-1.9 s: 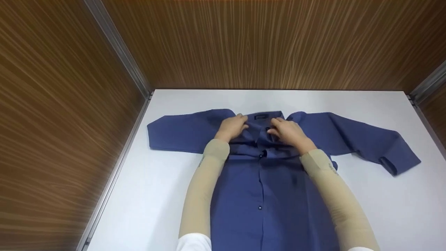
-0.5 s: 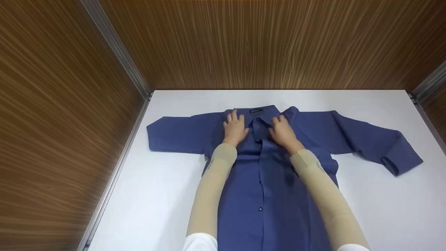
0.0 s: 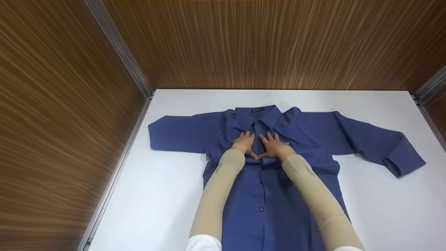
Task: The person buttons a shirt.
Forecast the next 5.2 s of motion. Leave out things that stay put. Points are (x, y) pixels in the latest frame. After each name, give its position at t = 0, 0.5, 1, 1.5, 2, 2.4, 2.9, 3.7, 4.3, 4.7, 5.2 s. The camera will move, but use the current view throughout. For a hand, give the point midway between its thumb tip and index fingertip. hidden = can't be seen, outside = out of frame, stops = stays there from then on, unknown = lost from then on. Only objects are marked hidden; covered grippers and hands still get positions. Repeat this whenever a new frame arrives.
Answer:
left hand: (260, 143) (259, 143) (261, 144) (262, 145) (267, 136) stops
right hand: (262, 144) (263, 138) (264, 136) (270, 136) stops

